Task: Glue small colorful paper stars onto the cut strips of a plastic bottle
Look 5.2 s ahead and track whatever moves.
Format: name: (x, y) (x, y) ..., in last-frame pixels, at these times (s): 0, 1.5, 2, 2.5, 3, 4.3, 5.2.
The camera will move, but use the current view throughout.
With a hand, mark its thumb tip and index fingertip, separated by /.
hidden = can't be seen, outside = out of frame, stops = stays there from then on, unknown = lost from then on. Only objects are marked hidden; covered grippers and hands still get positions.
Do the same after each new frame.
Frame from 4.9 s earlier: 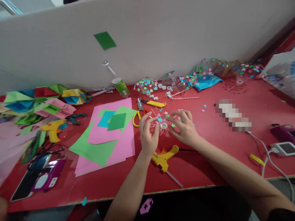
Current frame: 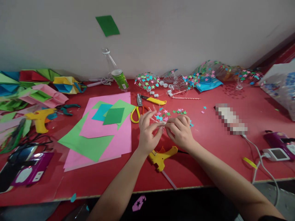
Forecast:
left hand: (162, 126)/(164, 125) (158, 126)/(162, 125) (157, 126)/(158, 126) stops
right hand: (166, 126)/(165, 126) (175, 126)/(172, 126) (170, 134)/(169, 134) (171, 128)/(169, 125) (170, 128)/(167, 125) (170, 127)/(166, 129) (174, 127)/(172, 125)

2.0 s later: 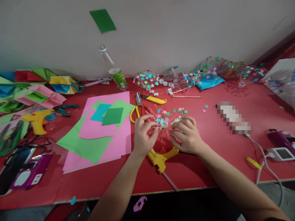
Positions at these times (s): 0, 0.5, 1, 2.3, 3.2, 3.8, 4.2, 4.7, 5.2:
right hand: (170, 134)/(170, 135) (172, 128)/(169, 126) (171, 128)/(167, 125) (171, 127)/(166, 129) (175, 127)/(172, 125) (171, 142)/(168, 140) (191, 138)/(187, 142) (179, 139)/(167, 135) (173, 137)/(161, 130)

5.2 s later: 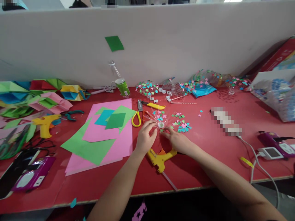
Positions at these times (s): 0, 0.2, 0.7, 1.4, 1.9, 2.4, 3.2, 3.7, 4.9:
yellow hot glue gun with glue stick: (160, 159) (160, 159) (160, 159) (160, 159) (160, 159) (160, 159) (160, 159) (160, 159) (166, 148)
small green paper star: hidden hidden hidden hidden hidden hidden (173, 127) (164, 135) (144, 122)
left hand: (155, 128)/(159, 124) (155, 127)/(158, 124) (153, 127)/(157, 125) (153, 127)/(157, 128) (149, 126)/(155, 126) (153, 129)/(159, 130) (149, 131)/(153, 132) (164, 136)/(164, 141) (143, 124)/(142, 127)
right hand: (172, 139)/(161, 133) (170, 138)/(161, 134) (165, 137)/(165, 136) (170, 137)/(170, 138) (170, 137)/(171, 138) (173, 134)/(170, 136) (176, 126)/(176, 124) (168, 136)/(166, 134) (168, 150)/(165, 145)

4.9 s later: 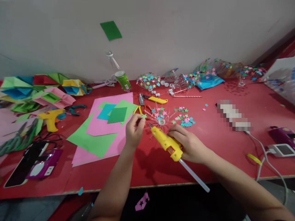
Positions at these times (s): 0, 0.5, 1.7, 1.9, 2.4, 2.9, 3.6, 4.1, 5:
yellow hot glue gun with glue stick: (167, 143) (175, 131) (175, 131) (177, 130) (176, 131) (166, 160) (170, 149) stops
small green paper star: (144, 116) (152, 120) (152, 119) (152, 120) (152, 120) (142, 115) (165, 130) (171, 128) (169, 127)
left hand: (143, 119)/(143, 122) (153, 122)/(152, 125) (152, 122)/(153, 125) (152, 122)/(152, 126) (152, 122)/(152, 125) (143, 118)/(143, 121) (164, 133)/(162, 136) (166, 130)/(166, 134) (165, 130)/(169, 122)
right hand: (170, 145)/(166, 140) (172, 136)/(177, 140) (172, 136)/(178, 140) (173, 135)/(180, 140) (172, 135)/(179, 140) (179, 159)/(171, 157) (172, 134)/(170, 134) (177, 131)/(172, 132) (173, 123)/(172, 125)

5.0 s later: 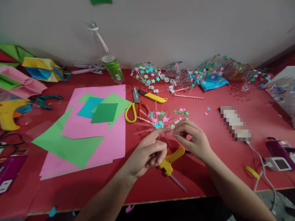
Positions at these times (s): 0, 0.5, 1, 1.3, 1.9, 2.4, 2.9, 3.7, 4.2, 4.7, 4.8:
small green paper star: (171, 139) (170, 135) (170, 132) (170, 132) (169, 129) (168, 129) (167, 129) (169, 131) (170, 134) stops
left hand: (167, 144)/(170, 129) (168, 145)/(170, 131) (169, 148)/(171, 133) (169, 147)/(171, 132) (167, 145)/(168, 131) (166, 143)/(169, 132) (165, 142)/(169, 132) (165, 141)/(165, 131) (162, 140)/(162, 130) (148, 130)/(150, 133) (138, 123)/(141, 124)
right hand: (176, 134)/(175, 136) (175, 136)/(173, 139) (175, 134)/(172, 136) (176, 133)/(173, 134) (175, 134)/(171, 134) (173, 134)/(168, 131) (173, 134)/(168, 133) (176, 133)/(172, 131) (183, 130)/(177, 129) stops

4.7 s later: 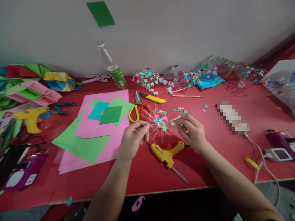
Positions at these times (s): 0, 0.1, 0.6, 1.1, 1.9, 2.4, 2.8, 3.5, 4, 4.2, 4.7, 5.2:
yellow hot glue gun with glue stick: (166, 154) (166, 154) (166, 154) (166, 154) (166, 154) (166, 154) (166, 154) (164, 156) (162, 158) (161, 154) (175, 134) (175, 134)
small blue paper star: hidden hidden hidden hidden hidden hidden (169, 139) (145, 123) (141, 118) (139, 117) (149, 123) (151, 125)
left hand: (149, 125)/(151, 128) (140, 119)/(142, 121) (150, 122)/(151, 120) (151, 123)/(151, 122) (140, 119)/(142, 121) (138, 121)/(141, 122) (166, 143)/(168, 143) (143, 124)/(143, 127) (139, 120)/(139, 122) (137, 119)/(138, 121) (148, 124)/(149, 127) (149, 125)/(149, 128)
right hand: (179, 125)/(173, 123) (179, 126)/(174, 124) (178, 132)/(177, 135) (184, 121)/(182, 122) (185, 121)/(183, 122) (186, 119)/(183, 120) (171, 138)/(170, 137) (173, 155)/(166, 153) (170, 157)/(166, 156) (171, 162)/(165, 155) (169, 142)/(171, 142) (169, 141)/(172, 143)

